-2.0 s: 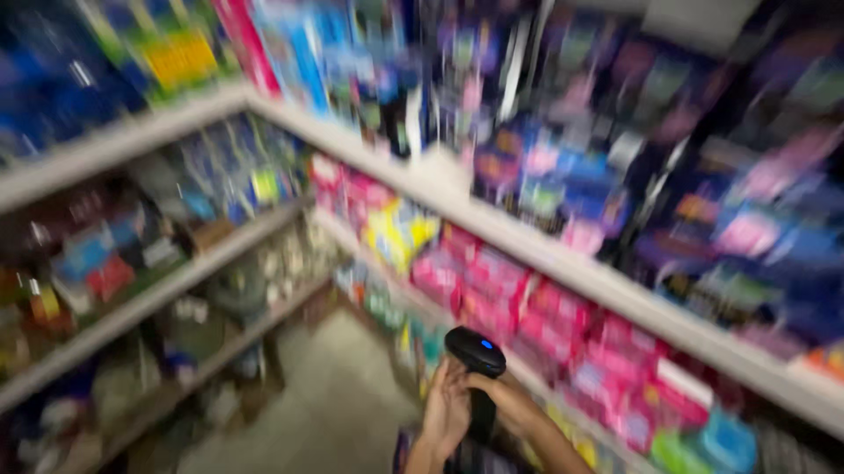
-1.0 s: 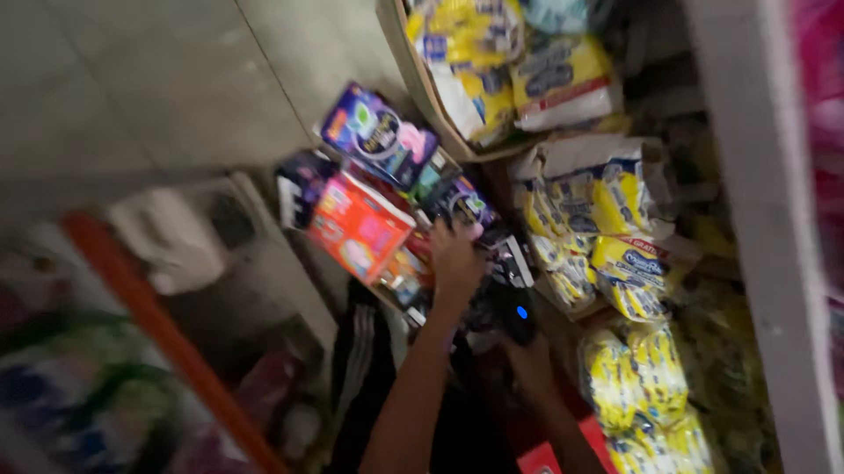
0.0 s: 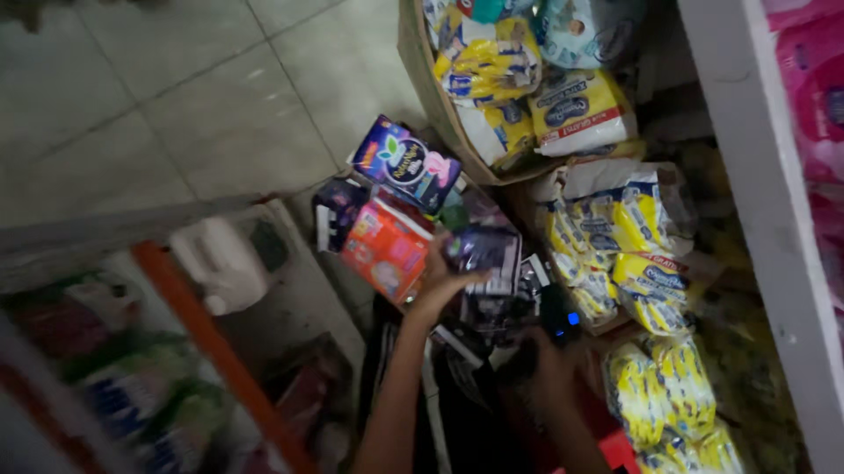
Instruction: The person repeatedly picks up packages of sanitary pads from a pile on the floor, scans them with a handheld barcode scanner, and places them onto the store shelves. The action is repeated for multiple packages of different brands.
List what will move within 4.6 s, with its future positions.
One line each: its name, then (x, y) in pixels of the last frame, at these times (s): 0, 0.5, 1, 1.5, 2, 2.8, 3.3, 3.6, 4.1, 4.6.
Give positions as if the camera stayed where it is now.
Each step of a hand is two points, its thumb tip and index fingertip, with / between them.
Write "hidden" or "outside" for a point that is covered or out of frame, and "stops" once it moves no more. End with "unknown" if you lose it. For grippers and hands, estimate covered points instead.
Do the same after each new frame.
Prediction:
black handheld barcode scanner: (561, 317) (558, 372) outside outside hidden hidden hidden hidden hidden hidden
purple Relax Night pad pack: (483, 261) (489, 369) (817, 378) hidden hidden hidden hidden hidden hidden hidden
left hand: (487, 275)/(446, 228) (473, 367)/(433, 281) (799, 419)/(642, 159) unknown
right hand: (529, 326)/(533, 318) (527, 400)/(541, 378) outside outside unknown

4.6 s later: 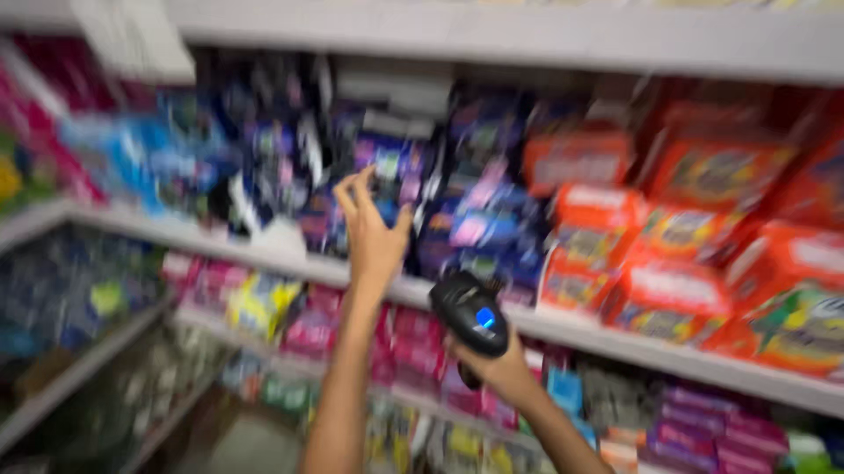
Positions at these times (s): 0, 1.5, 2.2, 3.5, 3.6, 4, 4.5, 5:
black handheld barcode scanner: (471, 313) outside outside (487, 414) (475, 424) (461, 455) (457, 430) (427, 447)
black Safe Night 350 pad pack: hidden outside outside (370, 467) (372, 450) (380, 465) outside (360, 444)
left hand: (410, 209)/(375, 169) outside outside outside/(342, 452) outside/(351, 452) outside/(361, 465) outside/(351, 463) (329, 436)/(360, 421)
right hand: (448, 345)/(455, 320) outside outside (466, 441)/(468, 419) (458, 451)/(457, 431) outside/(449, 457) (436, 458)/(439, 441) outside/(418, 455)

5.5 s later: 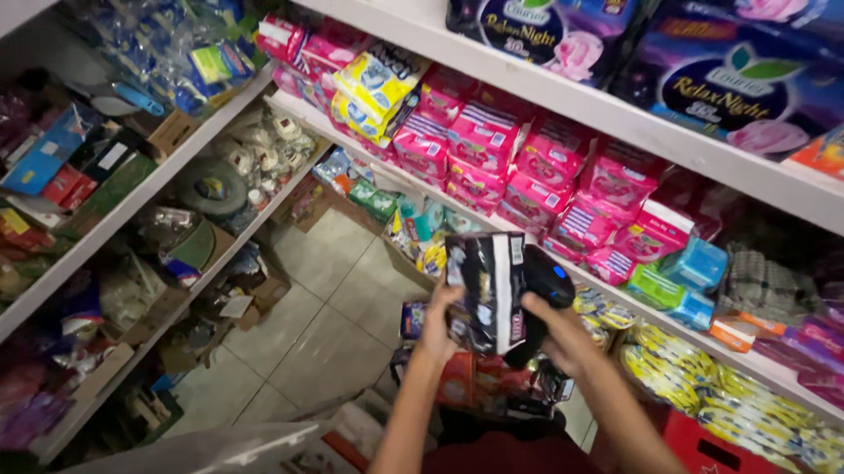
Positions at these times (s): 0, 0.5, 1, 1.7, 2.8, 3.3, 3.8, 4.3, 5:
black handheld barcode scanner: (546, 280) (530, 299) (540, 304) (576, 265) hidden outside outside outside outside
black Safe Night 350 pad pack: (485, 292) (462, 298) (458, 300) (518, 275) (664, 365) outside outside outside outside
left hand: (452, 286)/(463, 261) (478, 303)/(438, 249) (444, 285)/(448, 273) (475, 263)/(473, 250) (623, 362)/(695, 341) outside outside outside outside
right hand: (526, 297)/(522, 277) (511, 324)/(518, 292) (549, 337)/(537, 295) (531, 285)/(542, 252) (720, 365)/(675, 333) outside outside outside outside

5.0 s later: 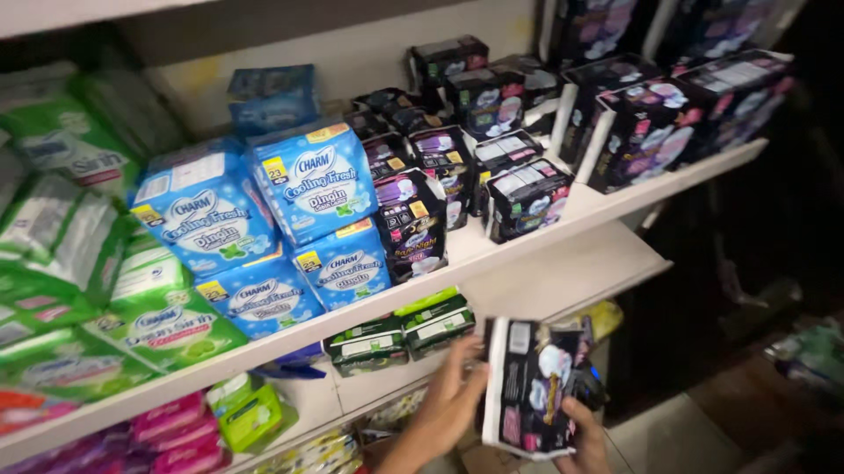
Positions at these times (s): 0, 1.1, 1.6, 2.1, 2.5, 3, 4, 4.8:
black handheld barcode scanner: (588, 387) (580, 291) (594, 315) (592, 178) (492, 171) (483, 187) (563, 199) outside
black Safe Night 350 pad pack: (531, 386) (509, 311) (514, 302) (519, 229) (490, 228) (478, 233) (466, 213) hidden
left hand: (496, 372)/(478, 334) (532, 340)/(490, 284) (558, 337)/(493, 299) (486, 311)/(450, 276) (489, 298)/(479, 272) (517, 286)/(502, 245) (521, 265)/(516, 228) outside
right hand: (565, 403)/(544, 385) (540, 315)/(550, 290) (571, 336)/(566, 307) (582, 237)/(587, 152) (524, 219)/(500, 163) (504, 223)/(490, 179) (556, 224)/(562, 202) outside

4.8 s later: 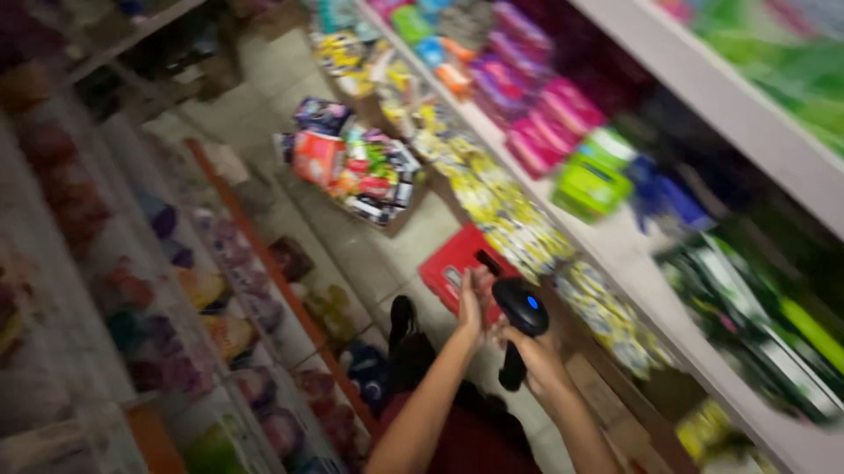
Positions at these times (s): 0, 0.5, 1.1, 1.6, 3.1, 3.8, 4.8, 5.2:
black handheld barcode scanner: (520, 307) (429, 241) (428, 167) (422, 211) (627, 419) outside outside outside
black Safe Night 290 pad pack: hidden (390, 204) (390, 204) (394, 216) (580, 294) outside outside outside
left hand: (466, 269)/(488, 264) (386, 262)/(394, 264) (374, 230)/(373, 225) (373, 212)/(390, 217) (566, 334)/(574, 264) outside outside unknown
right hand: (499, 331)/(499, 315) (422, 256)/(429, 257) (418, 181)/(436, 172) (405, 222)/(413, 213) (582, 408)/(589, 398) outside outside outside

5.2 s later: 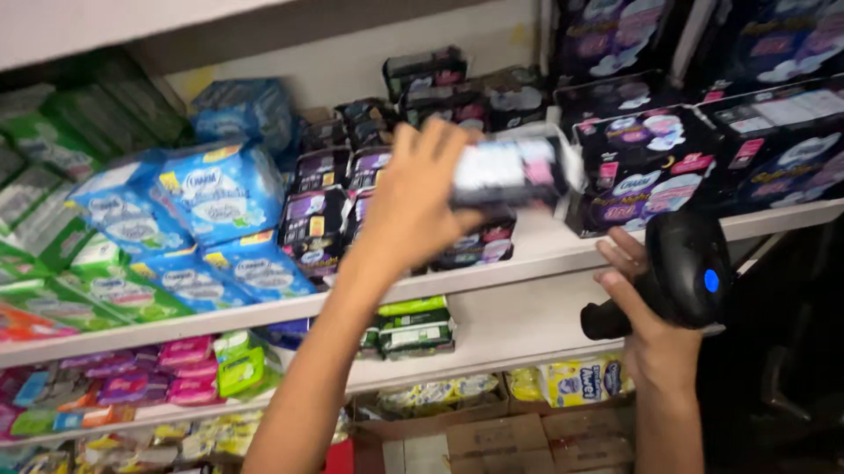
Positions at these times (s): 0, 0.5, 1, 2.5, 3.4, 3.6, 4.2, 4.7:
black handheld barcode scanner: (686, 270) (597, 250) (435, 379) outside (241, 437) (228, 443) (133, 460) (208, 448)
black Safe Night 290 pad pack: (508, 171) (466, 123) (495, 129) hidden hidden hidden hidden hidden
black Safe Night pad pack with white edge: outside outside outside outside outside outside outside (145, 463)
left hand: (485, 226)/(473, 148) (453, 141)/(439, 62) (351, 365)/(385, 336) outside outside outside outside (122, 472)/(152, 456)
right hand: (604, 284)/(632, 237) (547, 274)/(563, 230) (426, 432)/(403, 380) outside (243, 455)/(248, 451) (230, 461)/(233, 460) outside/(135, 467) outside/(205, 455)

